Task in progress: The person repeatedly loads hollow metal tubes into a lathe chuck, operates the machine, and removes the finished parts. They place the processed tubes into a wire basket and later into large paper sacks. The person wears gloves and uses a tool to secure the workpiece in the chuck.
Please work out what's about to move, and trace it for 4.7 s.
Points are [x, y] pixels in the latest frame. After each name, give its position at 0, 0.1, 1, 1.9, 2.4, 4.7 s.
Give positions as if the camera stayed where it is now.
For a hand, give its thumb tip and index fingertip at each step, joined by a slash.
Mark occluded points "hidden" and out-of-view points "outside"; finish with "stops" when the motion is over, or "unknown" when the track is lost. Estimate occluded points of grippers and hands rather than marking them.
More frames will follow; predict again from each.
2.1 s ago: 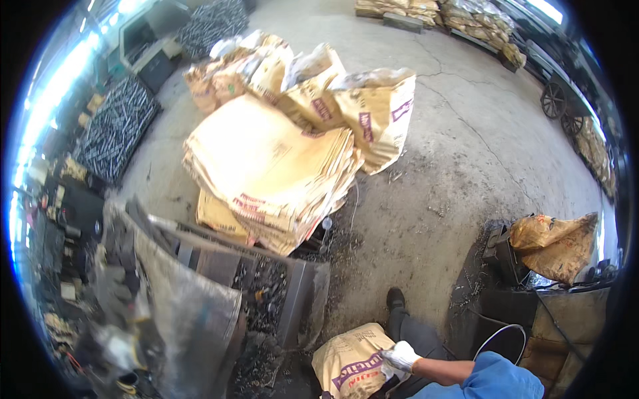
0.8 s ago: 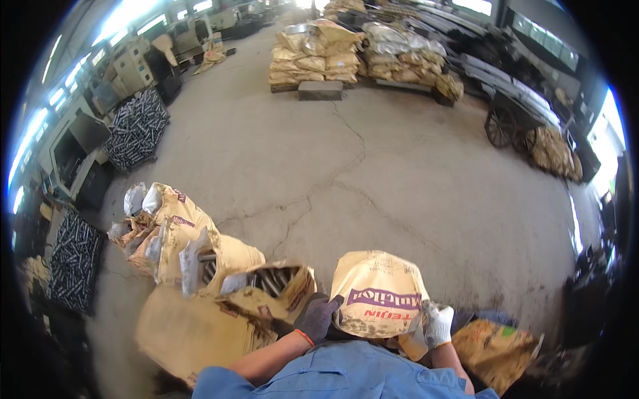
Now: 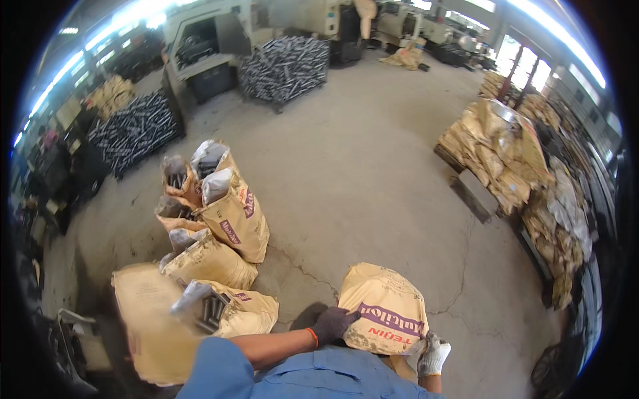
paper sack filled with metal tubes: [383, 313] [379, 288] [278, 137] [183, 150] [186, 151] [173, 145]
left hand: [356, 320]/[356, 316] [355, 294]/[357, 292] [276, 152]/[274, 149] [161, 159]/[164, 162] [213, 155]/[204, 180] [300, 178]/[299, 191]
right hand: [430, 333]/[428, 341] [430, 299]/[429, 306] [302, 114]/[307, 118] [185, 134]/[186, 137] [187, 124]/[192, 125] [216, 125]/[219, 125]

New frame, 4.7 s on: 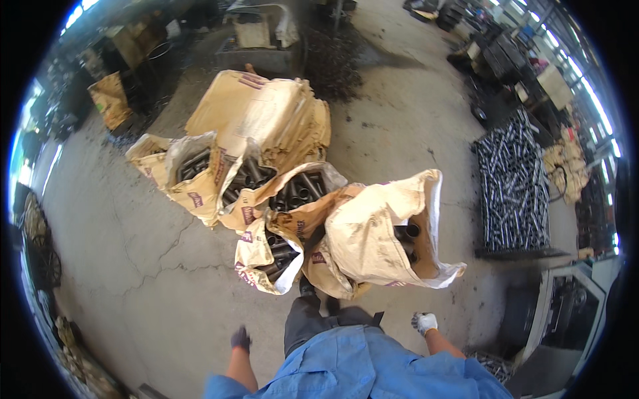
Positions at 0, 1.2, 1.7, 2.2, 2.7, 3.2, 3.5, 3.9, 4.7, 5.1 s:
empty paper sack with white lining: [245, 112] [245, 112] [244, 111] [248, 113] [232, 106] [134, 58] [113, 48] [155, 48] [170, 32] [188, 14]
left hand: [251, 338]/[242, 326] [162, 329]/[167, 331] [130, 277]/[134, 282] [128, 276]/[131, 283] [119, 253]/[123, 259] [111, 203]/[115, 206] [132, 127]/[139, 128] [139, 89]/[146, 92] [163, 26]/[166, 30] [178, 7]/[181, 11]
right hand: [415, 311]/[413, 315] [274, 135]/[288, 135] [278, 138]/[289, 140] [293, 141]/[304, 147] [266, 129]/[270, 131] [152, 60]/[159, 59] [124, 45]/[140, 34] [169, 12]/[180, 12] [173, 23]/[180, 24] [198, 5]/[203, 6]

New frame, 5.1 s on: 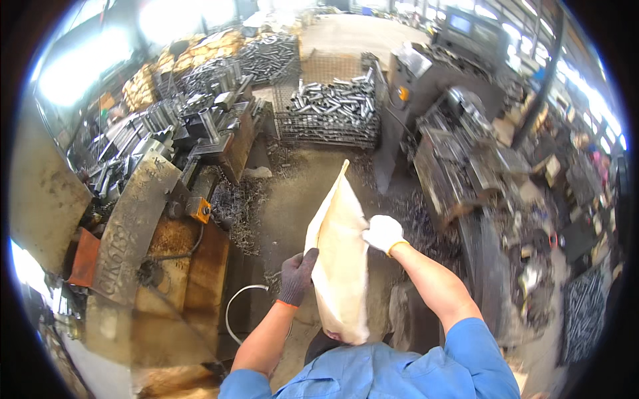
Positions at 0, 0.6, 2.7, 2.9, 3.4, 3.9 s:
empty paper sack with white lining: [339, 259] [335, 232] [291, 292] [286, 301] [272, 303] [277, 319]
left hand: [315, 249]/[322, 256] [341, 245]/[348, 253] [269, 333]/[282, 331] [271, 337]/[278, 342] [244, 332]/[246, 337] [289, 326]/[294, 345]
right hand: [365, 232]/[372, 232] [310, 257]/[313, 257] [252, 292]/[254, 285] [245, 299]/[245, 296] [271, 284]/[270, 289] [313, 294]/[307, 297]

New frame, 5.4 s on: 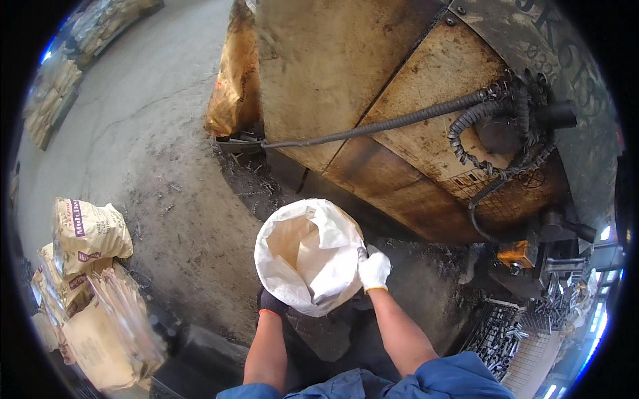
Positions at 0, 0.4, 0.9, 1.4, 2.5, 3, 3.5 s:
empty paper sack with white lining: [310, 256] [310, 255] [313, 261] [302, 245] [269, 376] [276, 383] outside
left hand: [269, 273]/[275, 271] [274, 272]/[280, 270] [273, 263]/[279, 261] [271, 276]/[263, 276] outside outside [342, 371]/[327, 362]
right hand: [359, 248]/[368, 246] [368, 236]/[370, 238] [338, 249]/[339, 247] [353, 233]/[361, 224] [315, 360]/[314, 347] [491, 354]/[492, 355] [446, 344]/[444, 344]

